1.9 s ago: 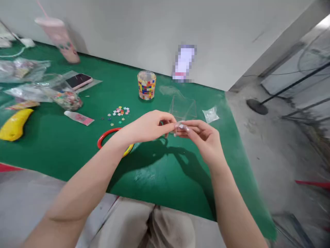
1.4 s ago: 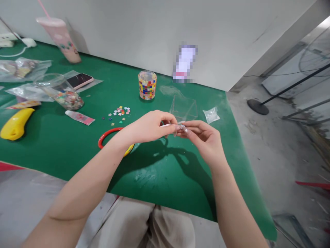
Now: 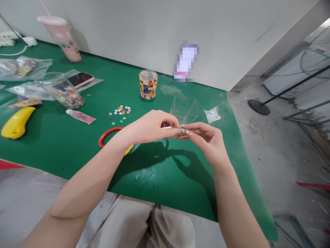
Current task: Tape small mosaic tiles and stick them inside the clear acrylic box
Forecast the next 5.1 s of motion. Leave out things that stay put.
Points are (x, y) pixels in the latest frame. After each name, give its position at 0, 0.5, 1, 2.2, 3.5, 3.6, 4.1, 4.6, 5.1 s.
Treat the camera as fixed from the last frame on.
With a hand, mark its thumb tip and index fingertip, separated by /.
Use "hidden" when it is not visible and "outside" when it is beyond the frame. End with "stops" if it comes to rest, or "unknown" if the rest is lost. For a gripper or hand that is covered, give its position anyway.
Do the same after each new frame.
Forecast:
thin white tape roll: (167, 127) (166, 130) (167, 130) (156, 144) (156, 114) (157, 115) (168, 122) (156, 98) (142, 103)
small blue mosaic tile: (183, 130) (182, 131) (185, 132) (173, 152) (180, 138) (180, 138) (176, 130) (167, 138) (165, 135)
left hand: (181, 132)/(177, 139) (181, 134)/(178, 141) (180, 134)/(178, 140) (166, 153)/(168, 165) (159, 94)/(166, 101) (161, 99)/(167, 104) (174, 110)/(174, 110) (165, 96)/(159, 95) (152, 104)/(148, 101)
right hand: (183, 132)/(182, 129) (183, 130)/(182, 131) (185, 125)/(179, 140) (169, 155)/(178, 171) (188, 124)/(173, 147) (187, 125)/(173, 147) (175, 131)/(172, 146) (166, 138)/(168, 155) (165, 134)/(164, 151)

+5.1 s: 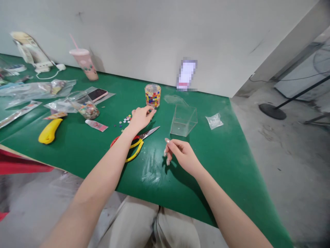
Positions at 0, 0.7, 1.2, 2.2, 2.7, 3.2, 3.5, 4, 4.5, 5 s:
small blue mosaic tile: (167, 140) (187, 127) (184, 133) (183, 127) (186, 129) (182, 129) (182, 124) (185, 127) (186, 126) (192, 130)
left hand: (156, 112)/(153, 110) (192, 128)/(185, 136) (190, 131)/(185, 135) (188, 131)/(185, 135) (190, 133)/(187, 136) (186, 121)/(183, 133) (186, 117)/(180, 130) (187, 122)/(181, 134) (189, 119)/(181, 132) (198, 120)/(188, 139)
right hand: (166, 138)/(167, 154) (188, 124)/(187, 143) unknown

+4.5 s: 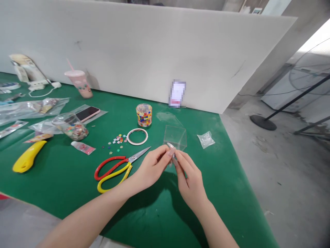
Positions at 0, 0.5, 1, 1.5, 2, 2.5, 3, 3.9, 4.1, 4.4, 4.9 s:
small blue mosaic tile: (173, 155) (178, 162) (185, 171) (188, 180) (189, 184) (189, 182) (188, 180) stops
left hand: (176, 149)/(168, 161) (183, 154)/(175, 171) (182, 167)/(177, 183) (185, 180)/(179, 194) (186, 183)/(183, 200) (188, 183)/(184, 200) (188, 181)/(184, 198) (184, 177)/(185, 195) (187, 179)/(187, 197) (185, 180)/(188, 197) (187, 178)/(183, 195)
right hand: (175, 162)/(167, 148) (179, 160)/(168, 152) (183, 173)/(176, 158) (187, 184)/(182, 163) (186, 189)/(181, 165) (185, 184)/(181, 166) (185, 184)/(179, 166) (185, 179)/(178, 163) (185, 182)/(178, 163) stops

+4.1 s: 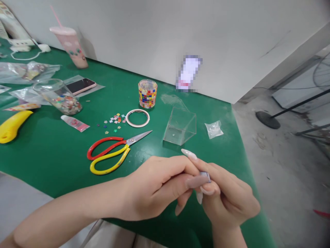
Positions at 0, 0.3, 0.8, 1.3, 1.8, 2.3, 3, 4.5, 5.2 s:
left hand: (204, 176)/(201, 199) (200, 176)/(202, 199) (203, 174)/(196, 195) (203, 177)/(202, 199) (205, 179)/(203, 201) (205, 179)/(201, 201) (205, 174)/(200, 195) (205, 180)/(193, 197) (202, 164)/(192, 180)
right hand: (200, 179)/(197, 155) (200, 178)/(199, 154) (198, 178)/(197, 155) (200, 183)/(201, 156) (200, 181)/(197, 156) (200, 184)/(199, 158) (200, 179)/(191, 155) (198, 184)/(187, 156) (194, 183)/(177, 164)

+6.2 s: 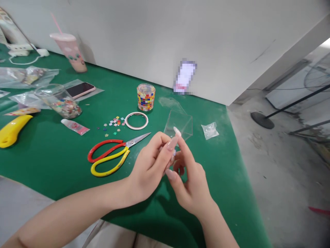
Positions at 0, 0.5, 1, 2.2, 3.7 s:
small blue mosaic tile: (174, 154) (180, 161) (181, 163) (177, 159) (197, 178)
left hand: (177, 137)/(169, 157) (182, 149)/(177, 166) (185, 151)/(179, 166) (181, 142)/(175, 162) (184, 179)/(188, 187)
right hand: (166, 169)/(173, 135) (180, 171)/(178, 176) (180, 173)/(180, 180) (179, 168)/(182, 153) (197, 179)/(194, 167)

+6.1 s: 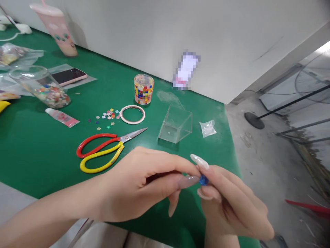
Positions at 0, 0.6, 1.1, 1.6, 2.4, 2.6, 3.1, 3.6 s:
small blue mosaic tile: (204, 180) (201, 176) (205, 175) (199, 175) (200, 176) (197, 175) (189, 174) (183, 173)
left hand: (196, 175)/(204, 190) (179, 171)/(197, 184) (183, 171)/(200, 182) (182, 170)/(195, 185) (196, 169)/(196, 174) (206, 178)/(193, 181) (199, 173)/(180, 173) (192, 151)/(173, 170)
right hand: (199, 180)/(208, 166) (199, 174)/(205, 162) (198, 175)/(205, 159) (194, 172)/(201, 160) (195, 177)/(195, 159) (188, 178)/(181, 162) (174, 172)/(168, 157) (181, 169)/(177, 163)

